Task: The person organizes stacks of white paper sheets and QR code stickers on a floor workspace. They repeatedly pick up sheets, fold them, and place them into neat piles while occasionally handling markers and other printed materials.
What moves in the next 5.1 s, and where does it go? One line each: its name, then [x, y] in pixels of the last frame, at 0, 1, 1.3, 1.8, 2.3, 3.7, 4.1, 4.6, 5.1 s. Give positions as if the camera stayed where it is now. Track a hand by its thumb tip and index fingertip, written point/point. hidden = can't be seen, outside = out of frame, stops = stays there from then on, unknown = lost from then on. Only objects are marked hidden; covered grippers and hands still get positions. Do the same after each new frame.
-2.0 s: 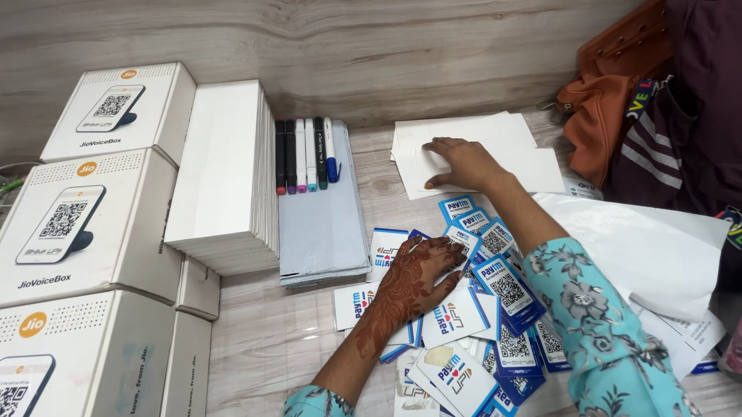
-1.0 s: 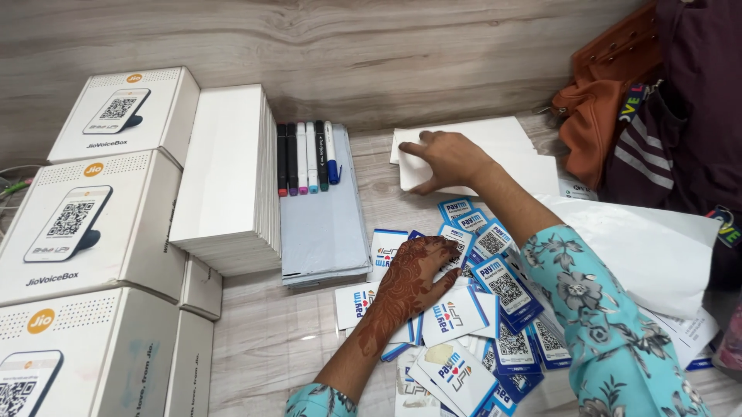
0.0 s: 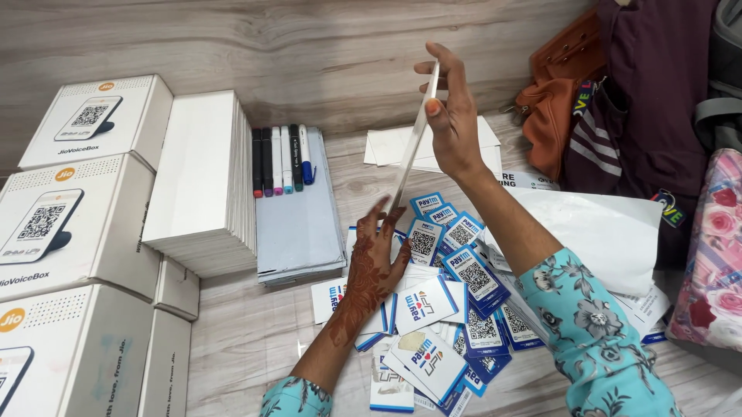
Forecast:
bunch of long white paper sheets: [415, 137] [409, 134] [369, 160] [370, 175] [289, 196] [180, 159] [185, 159] stops
left hand: [410, 245]/[400, 207] [408, 233]/[360, 189] [428, 262]/[386, 199] [411, 253]/[399, 224] [283, 217]/[335, 174] [394, 223]/[405, 213] [389, 219]/[403, 211] stops
right hand: [432, 109]/[431, 48] [380, 173]/[394, 112] [364, 222]/[381, 118] [366, 232]/[376, 145] [390, 231]/[351, 224] [205, 239]/[206, 180] [205, 237]/[228, 157] [207, 244]/[220, 153] [219, 242]/[225, 139]

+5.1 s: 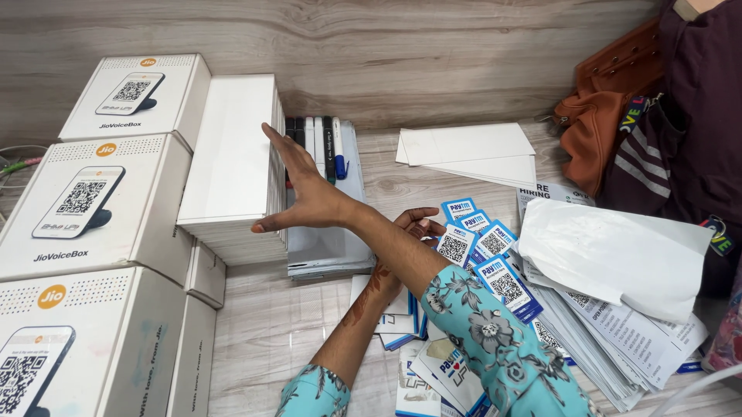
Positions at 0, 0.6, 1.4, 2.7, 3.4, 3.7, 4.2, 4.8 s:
bunch of long white paper sheets: [467, 148] [467, 148] [467, 148] [459, 151] [458, 174] stops
left hand: [424, 219]/[437, 214] [435, 229]/[439, 213] [437, 239]/[438, 219] [497, 173]/[468, 124] [466, 201]/[474, 159] [465, 199]/[489, 150] [467, 203]/[476, 149] [479, 208]/[473, 149]
right hand: [255, 233]/[268, 128] [260, 243]/[251, 159] [259, 240]/[255, 176] [506, 274]/[502, 254] [505, 274]/[500, 254] [505, 271]/[499, 252] stops

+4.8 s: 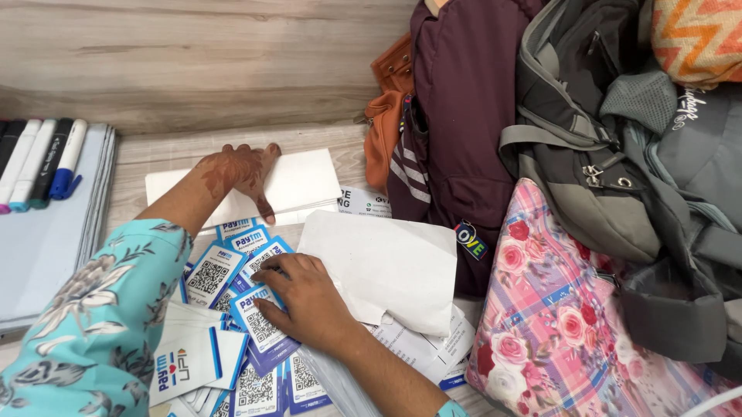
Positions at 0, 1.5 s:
bunch of long white paper sheets: [243, 189] [43, 189]
left hand: [272, 225]/[274, 155] [39, 319]/[46, 212]
right hand: [258, 305]/[257, 278] [80, 344]/[122, 191]

